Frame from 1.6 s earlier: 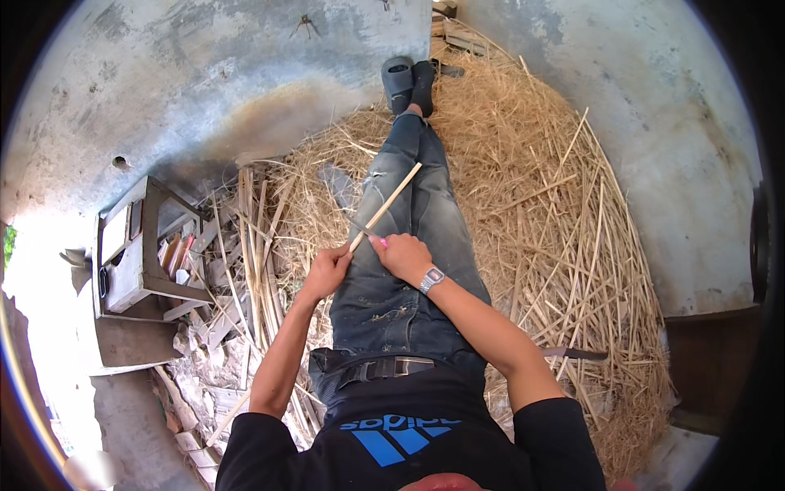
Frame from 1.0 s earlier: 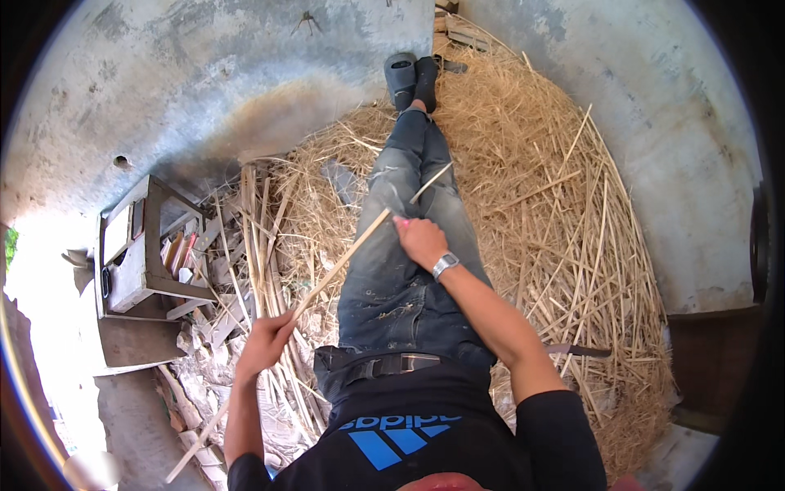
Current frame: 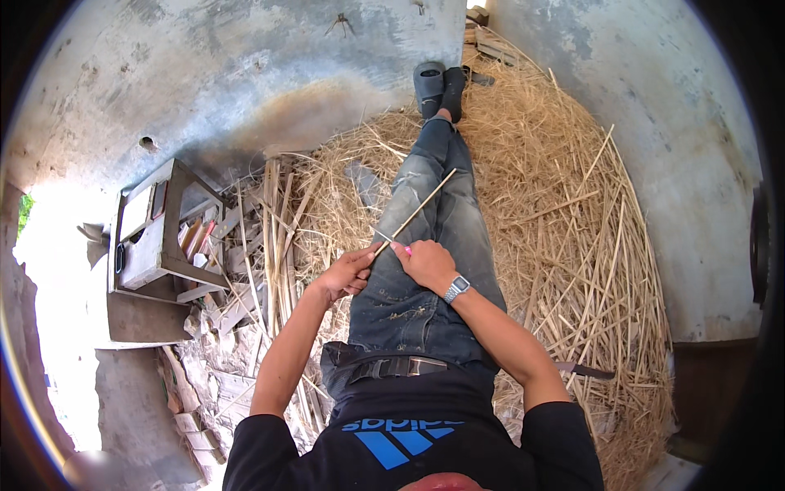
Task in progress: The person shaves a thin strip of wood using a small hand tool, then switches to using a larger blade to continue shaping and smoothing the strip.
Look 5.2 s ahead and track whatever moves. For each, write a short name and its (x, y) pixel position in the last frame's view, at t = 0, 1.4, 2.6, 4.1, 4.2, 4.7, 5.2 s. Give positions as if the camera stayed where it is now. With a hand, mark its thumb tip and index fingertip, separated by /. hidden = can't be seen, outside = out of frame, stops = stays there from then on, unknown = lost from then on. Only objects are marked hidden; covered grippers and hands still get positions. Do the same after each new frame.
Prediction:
long thin bamboo strip: (379, 250) (381, 252) (355, 287) (342, 280) (344, 283) (351, 282) (383, 251)
small knife with pink handle: (397, 245) (398, 257) (389, 256) (441, 206) (436, 207) (419, 215) (412, 229)
left hand: (372, 256)/(380, 246) (372, 266)/(376, 253) (344, 310)/(347, 289) (336, 295)/(339, 280) (336, 299)/(338, 284) (344, 298)/(349, 286) (378, 263)/(382, 254)
right hand: (394, 246)/(415, 262) (392, 255)/(417, 269) (381, 260)/(408, 266) (440, 202)/(438, 216) (436, 201)/(436, 215) (421, 210)/(426, 223) (412, 225)/(420, 241)

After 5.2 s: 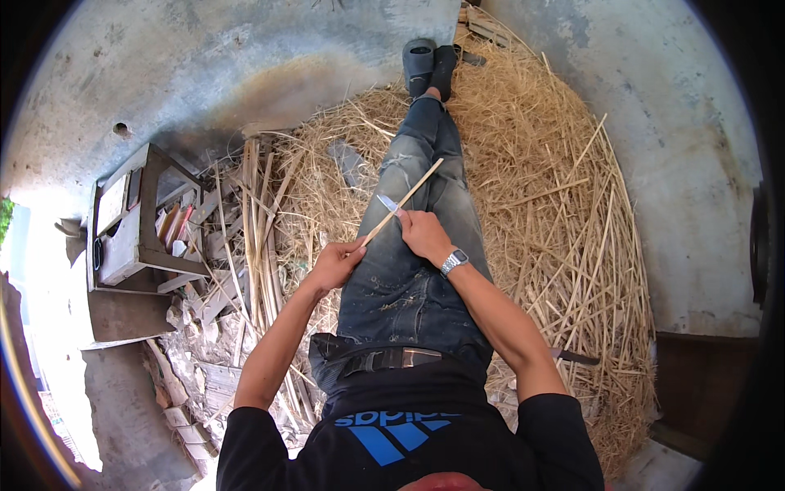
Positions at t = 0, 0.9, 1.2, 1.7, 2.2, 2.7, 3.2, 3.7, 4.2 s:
long thin bamboo strip: (369, 237) (370, 230) (374, 228) (364, 234) (363, 239) (370, 234) (376, 235) (371, 238) (355, 219)
small knife with pink handle: (400, 214) (406, 212) (390, 217) (487, 180) (432, 178) (398, 213) (396, 226) (412, 217) (395, 277)
right hand: (400, 210)/(407, 226) (388, 208)/(400, 226) (380, 222)/(393, 226) (467, 179)/(469, 197) (432, 172)/(436, 186) (403, 202)/(409, 218) (394, 222)/(406, 243) (396, 217)/(405, 229) (384, 281)/(398, 280)

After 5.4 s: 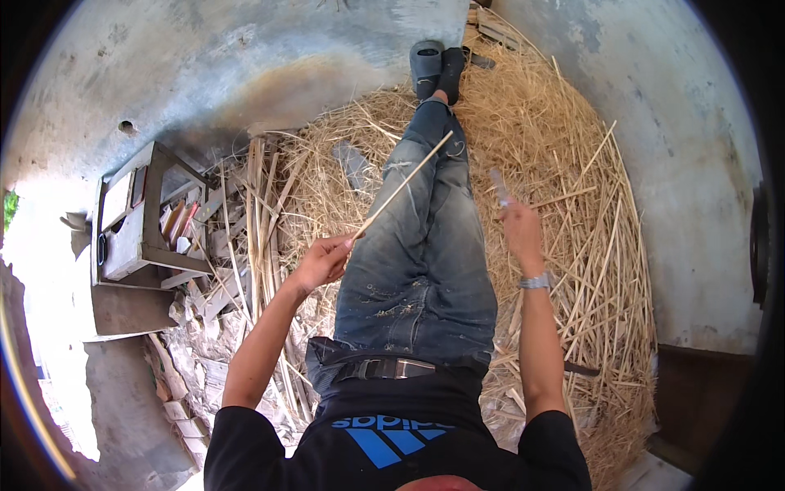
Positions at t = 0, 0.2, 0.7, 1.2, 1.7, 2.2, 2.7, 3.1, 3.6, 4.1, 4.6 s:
long thin bamboo strip: (358, 234) (358, 250) (365, 247) (375, 239) (367, 245) (372, 241) (372, 235) (354, 241) (359, 230) (363, 232) (369, 227)
small knife with pink handle: (504, 199) (445, 194) (401, 214) (425, 219) (434, 197) (409, 211) (414, 223) (440, 187) (431, 175) (401, 210) (429, 191)
left hand: (352, 242)/(363, 237) (353, 260)/(362, 252) (359, 254)/(369, 253) (371, 253)/(369, 240) (365, 260)/(362, 245) (367, 251)/(373, 248) (370, 249)/(374, 247) (349, 252)/(351, 253) (353, 240)/(345, 240) (359, 240)/(352, 241) (366, 237)/(358, 239)
right hand: (511, 204)/(505, 214) (448, 191)/(449, 206) (398, 209)/(409, 227) (410, 216)/(416, 238) (426, 196)/(430, 213) (409, 204)/(416, 223) (412, 220)/(415, 246) (438, 187)/(438, 196) (429, 178)/(436, 192) (406, 206)/(412, 218) (419, 201)/(422, 213)

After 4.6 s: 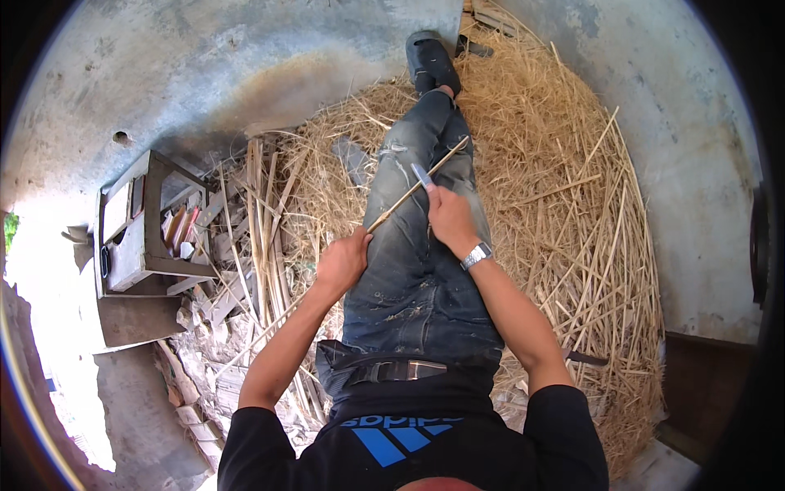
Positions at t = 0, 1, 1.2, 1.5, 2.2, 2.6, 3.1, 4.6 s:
long thin bamboo strip: (372, 227) (376, 227) (374, 224) (371, 227) (371, 228) (369, 232) (299, 296) (363, 236)
small knife with pink handle: (430, 188) (406, 211) (400, 222) (505, 185) (397, 213) (393, 224) (479, 193) (389, 226)
left hand: (369, 238)/(361, 240) (369, 244)/(368, 230) (367, 241)/(367, 227) (363, 242)/(364, 227) (364, 242)/(361, 234) (363, 245)/(357, 244) (295, 307)/(293, 295) (360, 247)/(357, 242)
right hand: (420, 198)/(425, 210) (388, 218)/(397, 219) (386, 230)/(392, 230) (506, 168)/(492, 166) (396, 213)/(411, 227) (390, 225)/(409, 238) (476, 192)/(480, 206) (384, 225)/(404, 235)

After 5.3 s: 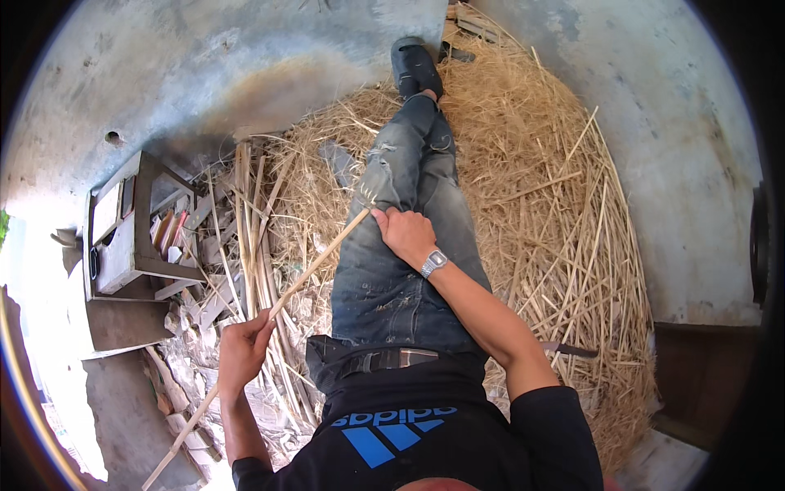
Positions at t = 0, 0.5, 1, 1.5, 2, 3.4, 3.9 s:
long thin bamboo strip: (275, 311) (262, 316) (363, 232) (357, 240) (334, 252) (326, 246) (360, 235)
small knife with pink handle: (379, 215) (415, 191) (376, 229) (375, 233) (360, 238) (414, 195) (375, 229)
left hand: (265, 324)/(263, 316) (257, 328)/(261, 316) (358, 242)/(359, 242) (353, 250)/(355, 248) (331, 267)/(334, 258) (324, 258)/(327, 254) (358, 244)/(356, 240)
right hand: (378, 210)/(397, 223) (412, 192)/(412, 213) (375, 221)/(392, 236) (372, 231)/(392, 245) (352, 241)/(378, 249) (413, 193)/(417, 222) (371, 227)/(389, 241)

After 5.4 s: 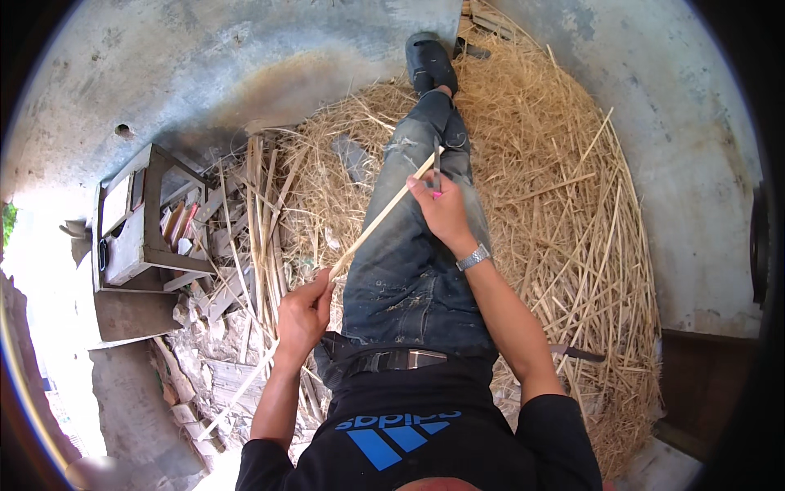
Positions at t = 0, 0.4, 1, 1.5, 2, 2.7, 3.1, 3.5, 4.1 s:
long thin bamboo strip: (335, 271) (333, 269) (336, 273) (370, 239) (362, 248) (366, 246) (369, 239) (389, 237) (385, 213)
small knife with pink handle: (437, 184) (433, 183) (421, 182) (389, 218) (441, 167) (457, 197) (415, 221) (439, 229) (489, 227)
left hand: (329, 285)/(327, 272) (327, 283)/(324, 274) (333, 284)/(328, 276) (368, 249)/(363, 244) (361, 257)/(360, 248) (367, 258)/(360, 245) (365, 254)/(363, 236) (383, 251)/(384, 233) (383, 227)/(381, 210)
right hand: (411, 181)/(415, 188) (433, 184)/(433, 178) (424, 189)/(416, 167) (394, 224)/(380, 204) (435, 175)/(428, 154) (439, 195)/(439, 178) (392, 226)/(402, 229) (418, 240)/(426, 241) (462, 242)/(466, 237)

